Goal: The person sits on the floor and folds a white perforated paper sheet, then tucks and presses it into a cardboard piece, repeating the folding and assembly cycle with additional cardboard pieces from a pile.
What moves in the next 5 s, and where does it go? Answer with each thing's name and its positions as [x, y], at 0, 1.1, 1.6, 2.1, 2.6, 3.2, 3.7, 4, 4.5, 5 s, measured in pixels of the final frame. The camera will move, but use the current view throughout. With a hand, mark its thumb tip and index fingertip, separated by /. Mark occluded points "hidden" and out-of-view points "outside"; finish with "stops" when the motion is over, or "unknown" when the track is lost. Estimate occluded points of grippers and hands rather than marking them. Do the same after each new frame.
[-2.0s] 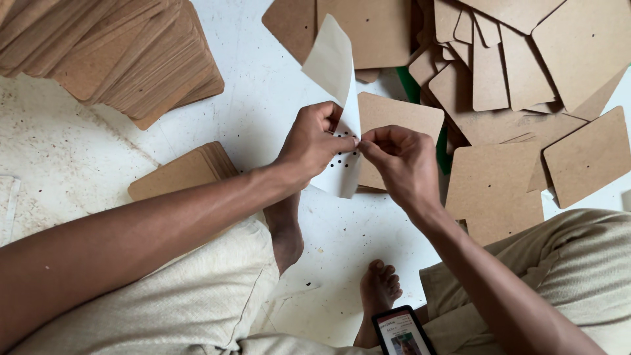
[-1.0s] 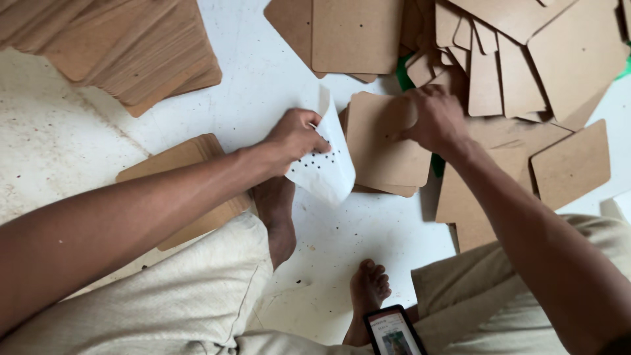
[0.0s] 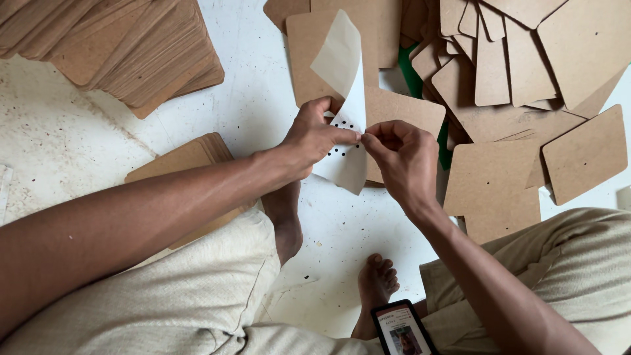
white paper sheet with black dots: [345, 108] [315, 143] [314, 156] [341, 182] [341, 181] [339, 183] [338, 135] [340, 178] [296, 195] [362, 127]
square brown cardboard piece: [402, 118] [402, 118] [402, 118] [402, 118] [402, 118] [402, 118] [402, 118] [403, 132] [406, 114] outside
left hand: [358, 138]/[352, 120] [327, 144]/[316, 125] [319, 159]/[318, 139] [299, 196]/[326, 198] [343, 163]/[357, 163] [350, 158]/[379, 149] [351, 170]/[379, 153] [345, 162]/[362, 153] [291, 194]/[308, 190] [368, 138]/[375, 130]
right hand: [365, 136]/[371, 135] [399, 149]/[395, 146] [397, 119]/[401, 110] [392, 140]/[401, 131] [400, 139]/[402, 132] [396, 141]/[399, 131] [397, 135]/[398, 124] [414, 127]/[414, 100] [438, 82]/[436, 77] [378, 138]/[381, 127]

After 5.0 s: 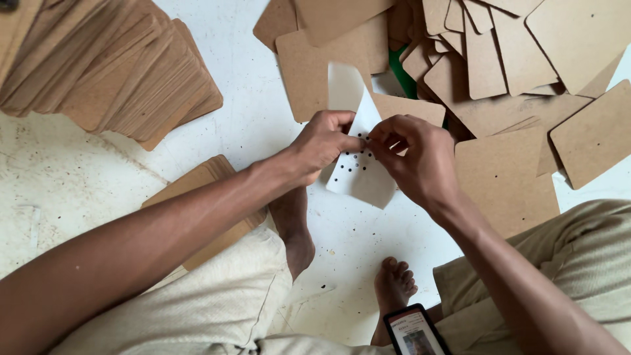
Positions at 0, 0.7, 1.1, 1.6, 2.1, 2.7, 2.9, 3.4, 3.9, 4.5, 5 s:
white paper sheet with black dots: [359, 136] [351, 129] [311, 229] [300, 220] [352, 140] [347, 105] [343, 111] [318, 133] [322, 146] [330, 141] [329, 95]
square brown cardboard piece: [343, 14] [292, 18] stops
square brown cardboard piece: [409, 113] [409, 113] [409, 113] [386, 126] [467, 14] [465, 26] stops
square brown cardboard piece: hidden hidden hidden [385, 146] [385, 146] [385, 146] [385, 146] [385, 146] [394, 142] [458, 5] hidden
left hand: [366, 146]/[373, 136] [367, 141]/[365, 127] [325, 216]/[349, 200] [302, 207]/[317, 208] [345, 140]/[354, 126] [355, 125]/[352, 111] [356, 121]/[346, 105] [322, 120]/[315, 99] [324, 135]/[324, 121] [333, 131]/[334, 121] [347, 124]/[341, 117]
right hand: [375, 145]/[377, 134] [383, 136]/[380, 137] [389, 136]/[386, 129] [401, 104]/[406, 79] [392, 125]/[393, 116] [365, 126]/[367, 124] [364, 127]/[363, 126] [387, 120]/[384, 119] [395, 140]/[395, 91] [395, 119]/[395, 104] [356, 132]/[356, 130]

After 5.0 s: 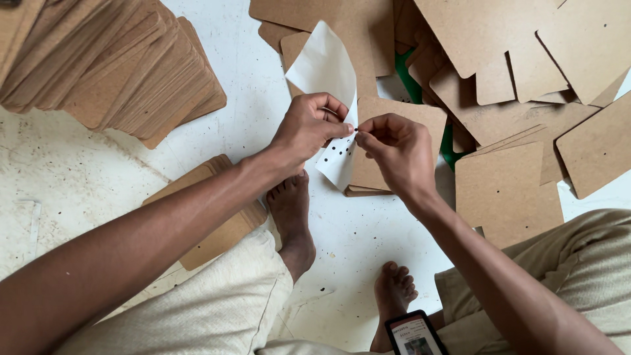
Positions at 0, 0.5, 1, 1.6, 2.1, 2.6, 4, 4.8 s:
white paper sheet with black dots: [333, 99] [334, 98] [323, 256] [336, 226] [320, 216] [369, 148] [350, 149] [331, 224]
square brown cardboard piece: [396, 138] [396, 138] [396, 138] [396, 138] [384, 142] outside [459, 38] [459, 38]
left hand: [351, 128]/[346, 120] [352, 129]/[348, 121] [334, 231]/[376, 206] [329, 202]/[349, 186] [326, 216]/[333, 215] [357, 139]/[367, 132] [364, 154]/[365, 129] [317, 219]/[358, 181]
right hand: [360, 136]/[360, 134] [362, 134]/[361, 138] [394, 141]/[398, 142] [394, 146]/[401, 132] [406, 127]/[416, 95] [459, 84]/[467, 73] [391, 125]/[388, 128] [393, 143]/[399, 142]

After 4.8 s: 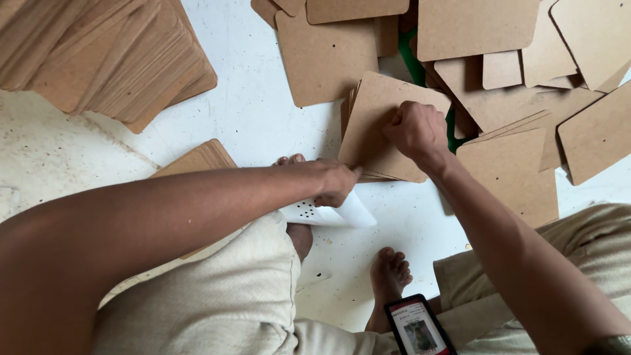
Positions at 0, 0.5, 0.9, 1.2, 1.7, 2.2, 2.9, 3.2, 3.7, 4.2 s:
white paper sheet with black dots: [330, 210] [324, 207] [333, 219] [380, 123] [378, 86] [380, 97] [380, 93] [374, 88] [368, 88] [335, 189]
square brown cardboard piece: [391, 126] [384, 131] [405, 48] [470, 11] [455, 30] [365, 35] stops
left hand: [317, 205]/[357, 166] [312, 207]/[332, 197] [337, 212]/[349, 212] [368, 124]/[368, 119] [382, 125]/[386, 115] [378, 125]/[378, 119] [384, 125]/[382, 113] [382, 123]/[382, 116] [384, 121]/[382, 116] [354, 195]/[362, 180]
right hand: [395, 127]/[401, 127] [406, 132]/[420, 88] [453, 55]/[465, 42] [420, 118]/[422, 110] [391, 131]/[391, 126] [390, 132]/[388, 126] [392, 133]/[392, 127] [392, 133]/[390, 127] [388, 125]/[384, 128] [413, 111]/[409, 117]

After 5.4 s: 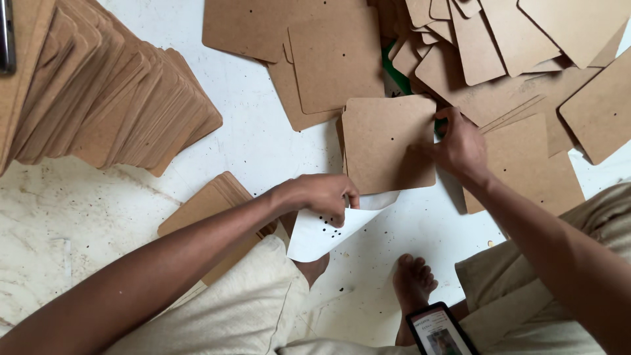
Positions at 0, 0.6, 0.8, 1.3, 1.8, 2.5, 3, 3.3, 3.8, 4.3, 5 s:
white paper sheet with black dots: [330, 225] [379, 199] [394, 126] [358, 132] [357, 113] [357, 114] [333, 211] [328, 232] [351, 151] [352, 126] [354, 109]
square brown cardboard piece: [390, 141] [408, 53] [375, 37] [312, 77] [312, 77] [312, 77] [312, 77] [312, 77] [312, 77] hidden hidden
square brown cardboard piece: hidden [404, 125] [404, 125] [404, 125] [404, 125] [404, 125] [404, 125] [404, 125] [415, 106] [410, 45] [388, 64]
left hand: [335, 225]/[350, 215] [358, 199]/[366, 194] [357, 151]/[357, 146] [365, 150]/[364, 137] [368, 154]/[365, 141] [370, 156]/[367, 144] [337, 218]/[343, 208] [327, 240]/[338, 233] [334, 155]/[349, 143] [366, 141]/[370, 128] [372, 142]/[371, 136]
right hand: [417, 145]/[440, 118] [447, 93]/[450, 90] [449, 115]/[455, 105] [377, 164]/[379, 158] [374, 160]/[374, 158] [380, 157]/[374, 158] [389, 135]/[391, 126] [411, 145]/[407, 139] [444, 91]/[448, 90] [382, 146]/[385, 134] [383, 146]/[380, 146]

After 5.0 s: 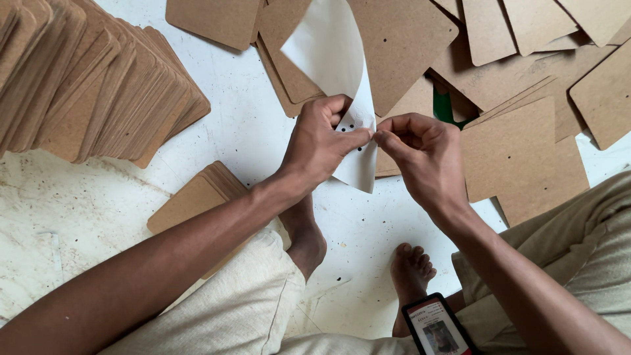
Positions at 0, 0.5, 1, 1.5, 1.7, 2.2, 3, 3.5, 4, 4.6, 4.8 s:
white paper sheet with black dots: [350, 94] [323, 131] [325, 128] [320, 131] [323, 131] [334, 127] [337, 111] [330, 114] [318, 123] [324, 128] [314, 122]
square brown cardboard piece: [409, 110] [409, 110] [409, 110] [393, 134] [418, 122] [376, 26] [299, 40] stops
square brown cardboard piece: hidden hidden hidden hidden hidden [395, 115] [395, 115] [395, 115] [395, 115] [395, 131] [397, 133]
left hand: [369, 129]/[369, 123] [323, 130]/[325, 120] [323, 122]/[326, 114] [318, 125]/[320, 117] [319, 132]/[319, 116] [346, 139]/[343, 126] [356, 141]/[353, 132] [352, 147]/[347, 130] [326, 136]/[320, 121] [325, 132]/[326, 119] [308, 116]/[313, 101]
right hand: [381, 133]/[377, 133] [393, 117]/[394, 115] [404, 144]/[400, 142] [420, 138]/[441, 118] [485, 103]/[481, 100] [370, 151]/[372, 138] [361, 143]/[359, 146] [361, 143]/[359, 147] [395, 118]/[397, 117] [417, 138]/[437, 132] [452, 130]/[451, 122]

